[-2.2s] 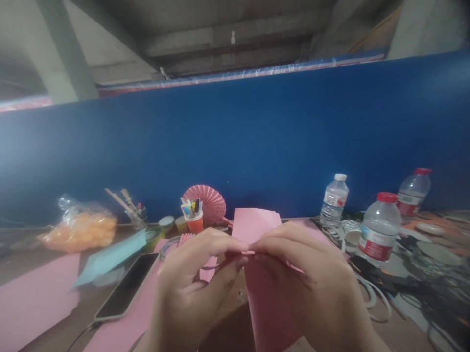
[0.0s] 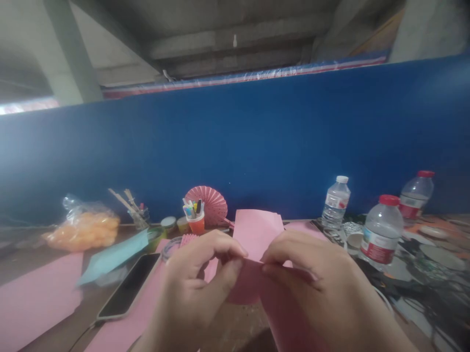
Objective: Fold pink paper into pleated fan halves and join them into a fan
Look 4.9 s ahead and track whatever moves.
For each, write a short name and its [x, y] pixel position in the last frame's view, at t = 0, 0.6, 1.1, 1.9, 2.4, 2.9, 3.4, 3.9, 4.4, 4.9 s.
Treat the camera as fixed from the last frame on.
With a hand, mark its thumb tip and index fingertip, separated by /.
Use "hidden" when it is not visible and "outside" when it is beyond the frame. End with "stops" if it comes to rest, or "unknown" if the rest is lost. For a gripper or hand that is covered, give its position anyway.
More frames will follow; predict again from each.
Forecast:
pink paper sheet: [270, 298] [270, 299] [270, 299] [268, 296] [262, 291] [258, 289] [259, 287] [267, 279] [258, 264] [258, 260]
left hand: [232, 258]/[242, 263] [232, 261]/[238, 273] [240, 261]/[248, 265] [235, 259]/[239, 274] [237, 260]/[242, 261] [226, 248]/[232, 252] [230, 252]/[235, 255] [229, 243]/[237, 252] [235, 241]/[241, 249] [216, 234]/[223, 241]
right hand: [274, 262]/[270, 283] [274, 263]/[270, 282] [273, 263]/[270, 284] [268, 260]/[264, 275] [265, 260]/[262, 277] [264, 249]/[257, 262] [259, 247]/[257, 260] [259, 244]/[257, 252] [255, 239]/[253, 248] [277, 225]/[273, 236]

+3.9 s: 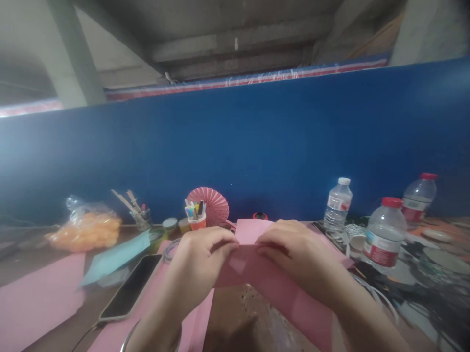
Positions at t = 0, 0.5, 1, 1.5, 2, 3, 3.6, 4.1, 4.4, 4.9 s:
pink paper sheet: [270, 281] [262, 265] [261, 262] [260, 249] [264, 255] [265, 263] [267, 273] [262, 282] [260, 282] [263, 278]
left hand: [233, 244]/[240, 253] [238, 242]/[244, 250] [219, 236]/[226, 242] [228, 237]/[238, 237] [232, 242]/[236, 248] [240, 235]/[245, 240] [244, 237]/[249, 243] [248, 240]/[252, 247] [245, 237]/[251, 242] [244, 233]/[251, 236]
right hand: [262, 246]/[260, 254] [258, 240]/[256, 250] [280, 226]/[276, 238] [280, 225]/[277, 222] [278, 229]/[276, 222] [267, 231]/[263, 233] [256, 240]/[255, 238] [263, 233]/[263, 236] [268, 225]/[266, 230] [263, 230]/[260, 231]

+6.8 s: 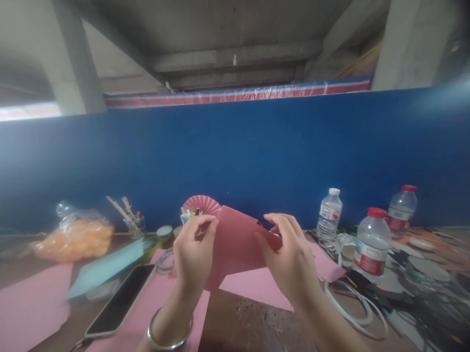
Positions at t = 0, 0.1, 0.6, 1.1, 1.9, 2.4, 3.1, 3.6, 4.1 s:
pink paper sheet: [236, 244] [236, 246] [256, 274] [254, 278] [252, 279] [254, 274] [259, 285] [264, 286] [267, 291]
left hand: [214, 225]/[217, 222] [217, 225]/[220, 223] [242, 241]/[248, 240] [240, 242]/[248, 242] [243, 245]/[248, 247] [243, 247]/[247, 256] [249, 251]/[254, 245] [246, 250]/[251, 252] [230, 250]/[234, 259]
right hand: [263, 234]/[264, 219] [260, 236]/[260, 228] [259, 236]/[250, 234] [259, 237]/[250, 236] [256, 242]/[254, 247] [250, 249]/[247, 246] [263, 235]/[257, 241] [264, 237]/[262, 241] [274, 239]/[270, 242]

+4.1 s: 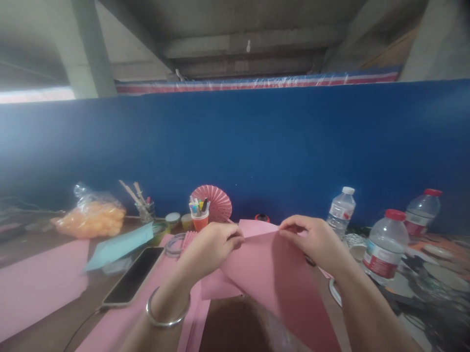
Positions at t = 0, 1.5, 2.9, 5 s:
pink paper sheet: [275, 281] [278, 279] [260, 270] [259, 266]
left hand: [240, 239]/[243, 248] [241, 237]/[242, 236] [245, 327]/[250, 321] [247, 277]/[247, 266]
right hand: [285, 231]/[280, 234] [282, 245]/[282, 255] [275, 310]/[263, 312] unknown

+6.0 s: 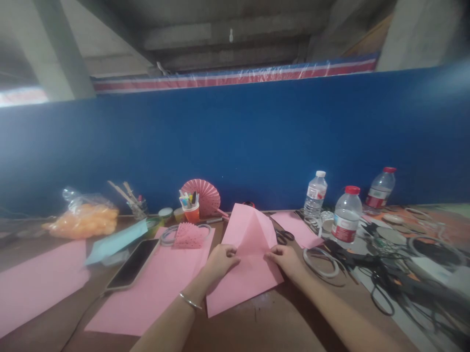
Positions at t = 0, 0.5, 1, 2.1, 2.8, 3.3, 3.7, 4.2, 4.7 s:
pink paper sheet: [246, 262] [244, 267] [253, 236] hidden [240, 261] [232, 252] [240, 235] [233, 246] [223, 224]
left hand: [237, 261]/[231, 263] [241, 258]/[240, 264] [216, 226]/[222, 218] unknown
right hand: [268, 254]/[270, 260] [262, 283]/[241, 260] [264, 238]/[261, 236] [251, 216]/[244, 216] [254, 218]/[257, 229] [264, 219]/[261, 227] [259, 220]/[250, 218] [271, 217]/[267, 221] [272, 199]/[276, 186]

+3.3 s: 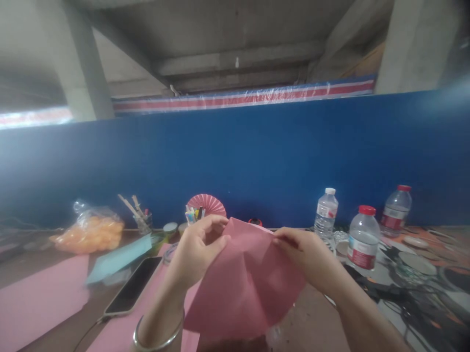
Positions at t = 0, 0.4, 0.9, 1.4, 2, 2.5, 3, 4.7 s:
pink paper sheet: [245, 279] [253, 260] [246, 272] [235, 246] [256, 283] [256, 292] [270, 289] [279, 258]
left hand: [230, 237]/[230, 225] [250, 244]/[256, 246] [222, 231]/[227, 235] [196, 219]/[198, 221] [248, 250]/[256, 253] [232, 250]/[239, 253] [207, 232]/[212, 227] [194, 228]/[198, 233]
right hand: [277, 242]/[274, 250] [273, 243]/[263, 241] [286, 240]/[281, 244] [286, 220]/[288, 206] [262, 250]/[254, 251] [269, 250]/[262, 252] [303, 230]/[298, 228] [311, 215]/[313, 211]

